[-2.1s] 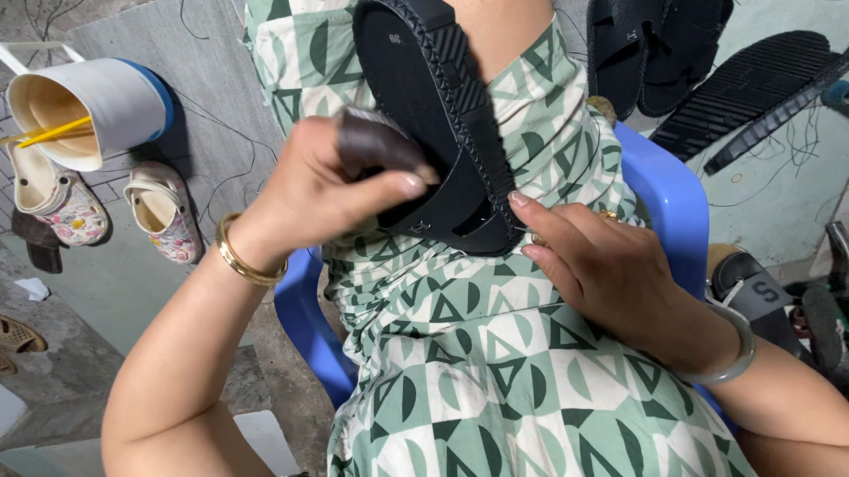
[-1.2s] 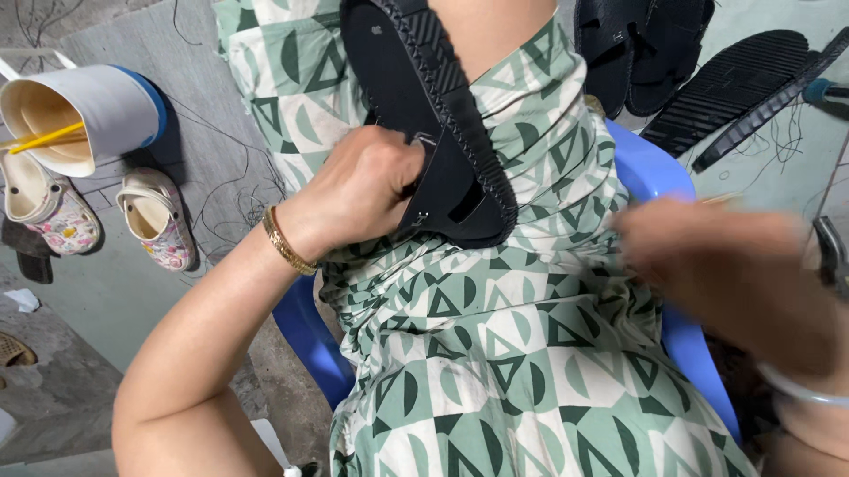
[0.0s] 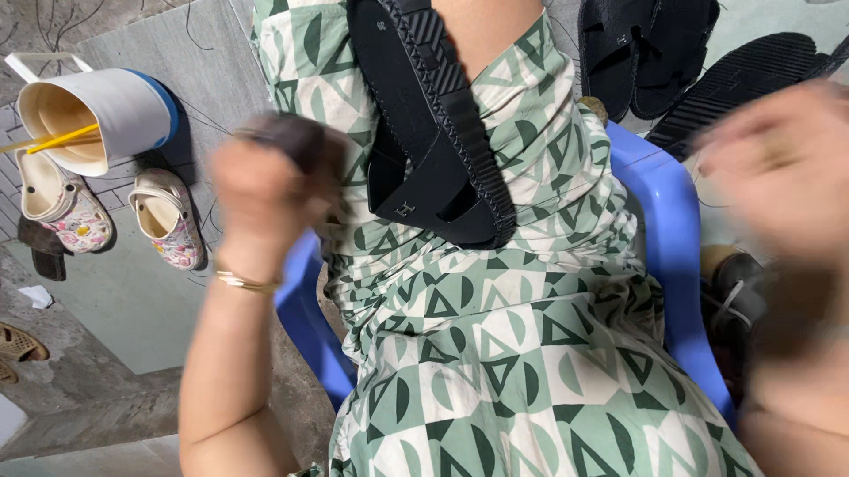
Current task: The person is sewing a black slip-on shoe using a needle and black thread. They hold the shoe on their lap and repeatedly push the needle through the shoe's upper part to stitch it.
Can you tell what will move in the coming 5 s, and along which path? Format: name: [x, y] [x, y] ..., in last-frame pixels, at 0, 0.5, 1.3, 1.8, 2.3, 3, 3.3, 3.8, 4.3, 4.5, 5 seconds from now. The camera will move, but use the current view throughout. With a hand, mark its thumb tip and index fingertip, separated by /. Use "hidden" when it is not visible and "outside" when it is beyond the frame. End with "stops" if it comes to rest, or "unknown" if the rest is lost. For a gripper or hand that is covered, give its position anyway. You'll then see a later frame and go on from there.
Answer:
wooden-handled sewing awl: [565, 231] [579, 226] [580, 226] [587, 238] [559, 239] [528, 229] [525, 223] [520, 223] [514, 212] stops
black sewing thread: [452, 202] [284, 142] [303, 181] [303, 181] hidden hidden hidden hidden hidden hidden hidden
left hand: [333, 137]/[303, 146] [109, 51]/[144, 75] [451, 242]/[415, 194] [485, 225]/[466, 208] [493, 232]/[476, 209] [393, 196]/[371, 188] [387, 158]/[385, 155] [411, 184]/[391, 191] [442, 172]/[414, 186] [441, 172]/[405, 185] [430, 173]/[399, 186]
right hand: [691, 154]/[670, 162] [536, 228]/[543, 219] [560, 240]/[524, 212] [550, 257]/[522, 218] [579, 237]/[522, 219] [513, 235]/[513, 193] [518, 232]/[513, 191] [514, 232]/[508, 189] [559, 245]/[525, 209] stops

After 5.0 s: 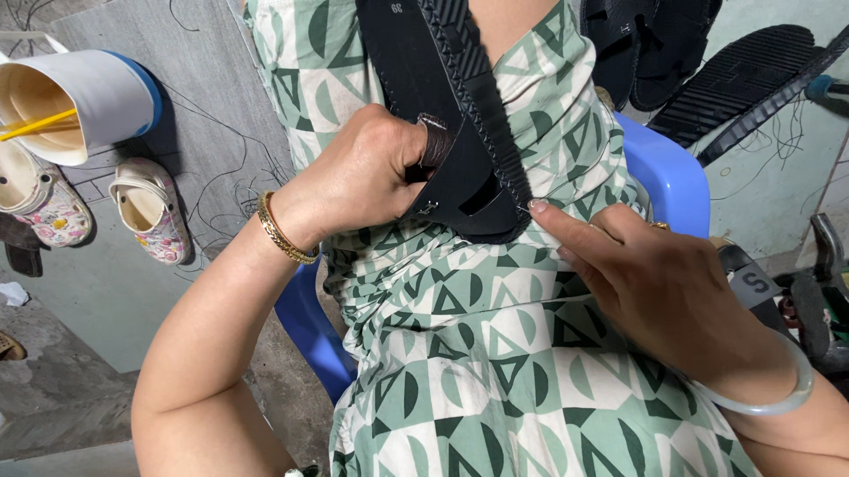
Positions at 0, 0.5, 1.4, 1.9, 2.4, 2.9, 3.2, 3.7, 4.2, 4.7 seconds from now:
wooden-handled sewing awl: [531, 212] [527, 214] [549, 225] [593, 234] [640, 244] [646, 284] [655, 232] [618, 197] [627, 220] [639, 250]
black sewing thread: hidden hidden hidden hidden [578, 227] [576, 221] [575, 218] [574, 212] [293, 154] [309, 112]
left hand: [444, 167]/[412, 181] [451, 170]/[430, 181] [427, 170]/[407, 181] [419, 151]/[409, 169] [423, 154]/[413, 161] [423, 156]/[409, 159] [409, 155]/[402, 161] [412, 173]/[399, 162] [208, 89]/[218, 103] outside/[174, 46]
right hand: [573, 247]/[541, 209] [572, 256]/[542, 211] [536, 234]/[537, 186] [619, 319]/[578, 296] [600, 283]/[613, 248] [621, 309]/[639, 279] [637, 254]/[675, 243] [642, 189]/[598, 186] [819, 85]/[815, 72] [668, 193]/[658, 219]

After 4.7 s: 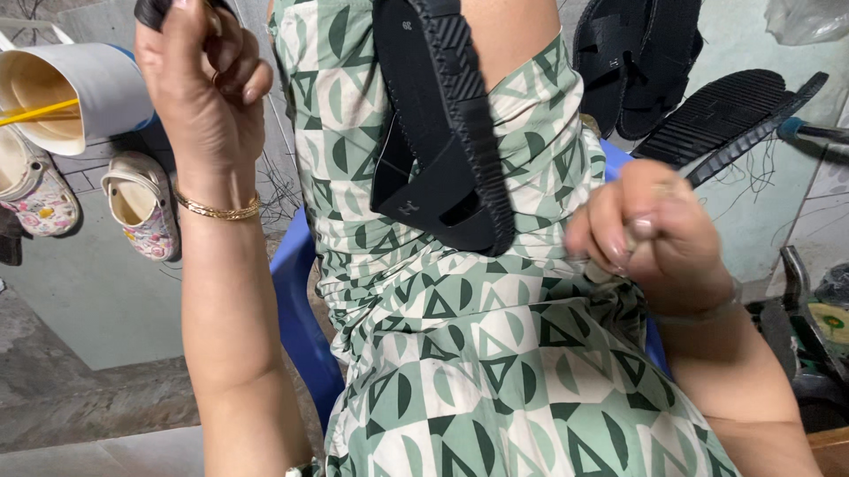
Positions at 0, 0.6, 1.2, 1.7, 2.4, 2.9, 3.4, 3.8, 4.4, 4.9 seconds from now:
black slip-on sandal: [442, 130] [443, 135] [447, 126] [443, 104] [449, 128] [445, 126] [442, 124] [447, 102] [436, 121] [442, 125]
wooden-handled sewing awl: [613, 262] [530, 228] [526, 220] [529, 223] [534, 227] [534, 226] [530, 228] [538, 226] [518, 221] [533, 227]
black sewing thread: [318, 119] hidden hidden hidden [439, 241] [442, 239] [429, 214] [413, 185] [519, 206] [572, 216]
left hand: [190, 2]/[193, 52] [439, 248]/[385, 162] [499, 256]/[466, 167] [512, 247]/[506, 154] [406, 203]/[387, 194] [418, 203]/[408, 195] [410, 207]/[405, 206] [393, 175]/[389, 178] [411, 181]/[393, 191] [414, 176]/[393, 190]
right hand: [639, 211]/[630, 235] [580, 267]/[544, 226] [574, 262]/[543, 219] [526, 237]/[512, 206] [525, 231]/[534, 225] [520, 233]/[532, 225] [526, 233]/[528, 222] [536, 234]/[535, 217] [517, 236]/[506, 192] [677, 237]/[642, 207]

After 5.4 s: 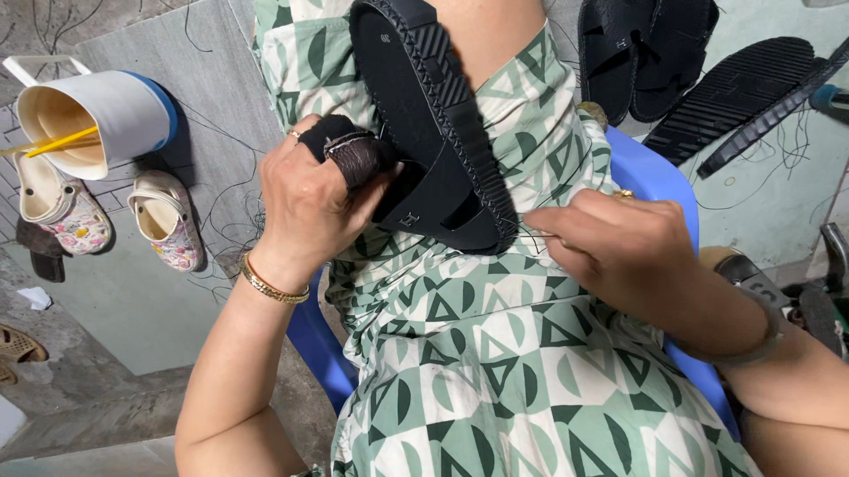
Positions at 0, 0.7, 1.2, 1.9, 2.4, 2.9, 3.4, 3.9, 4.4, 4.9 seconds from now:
wooden-handled sewing awl: [547, 237] [560, 245] [636, 228] [679, 174] [585, 236] [520, 231] [529, 235] [519, 227] [729, 226] [577, 240]
black sewing thread: [528, 233] [523, 236] [303, 157] [303, 179] [309, 196] hidden hidden hidden [582, 206] [527, 233]
left hand: [398, 157]/[363, 171] [399, 152]/[367, 155] [162, 125]/[187, 126] [214, 146]/[186, 125] [499, 249]/[468, 221] [451, 250]/[437, 201] [389, 199]/[392, 193] [426, 192]/[403, 192] [451, 192]/[398, 199] [407, 173]/[395, 167]
right hand: [570, 221]/[540, 234] [558, 236]/[555, 230] [605, 212]/[604, 210] [651, 187]/[647, 152] [555, 261]/[521, 219] [513, 245]/[531, 228] [521, 240]/[513, 194] [517, 236]/[507, 192] [703, 253]/[676, 200] [557, 239]/[561, 226]

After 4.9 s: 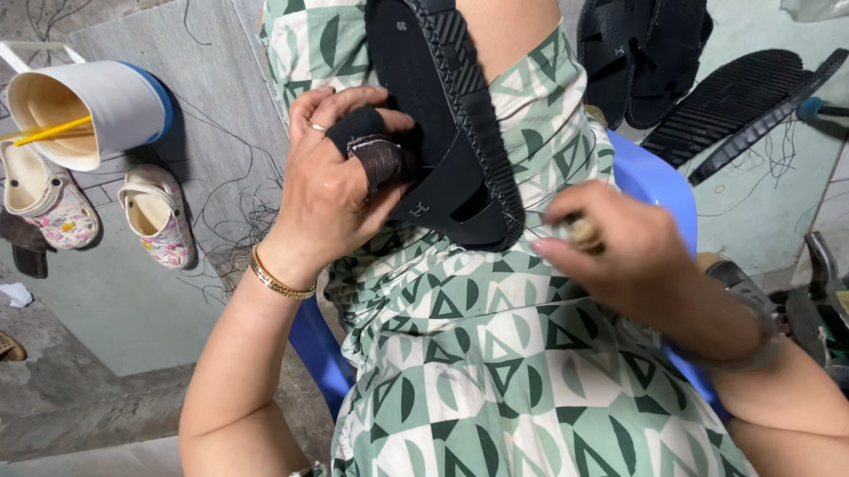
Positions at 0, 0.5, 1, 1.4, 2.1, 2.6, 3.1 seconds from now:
wooden-handled sewing awl: [581, 235] [694, 205] [821, 171] [597, 213] [696, 174] [593, 218] [587, 205]
black sewing thread: [533, 225] [538, 218] [278, 130] [515, 128] [304, 155] [307, 185] [307, 185]
left hand: [415, 163]/[403, 157] [406, 169]/[397, 163] [158, 88]/[171, 80] [127, 9]/[159, 24] [174, 74]/[176, 92] [503, 255]/[467, 161] [509, 240]/[489, 145]
right hand: [561, 234]/[566, 221] [556, 203]/[568, 211] outside/[816, 117] [539, 194]/[541, 147] [659, 165]/[673, 156] [576, 247]/[538, 210] [591, 231]/[527, 201]

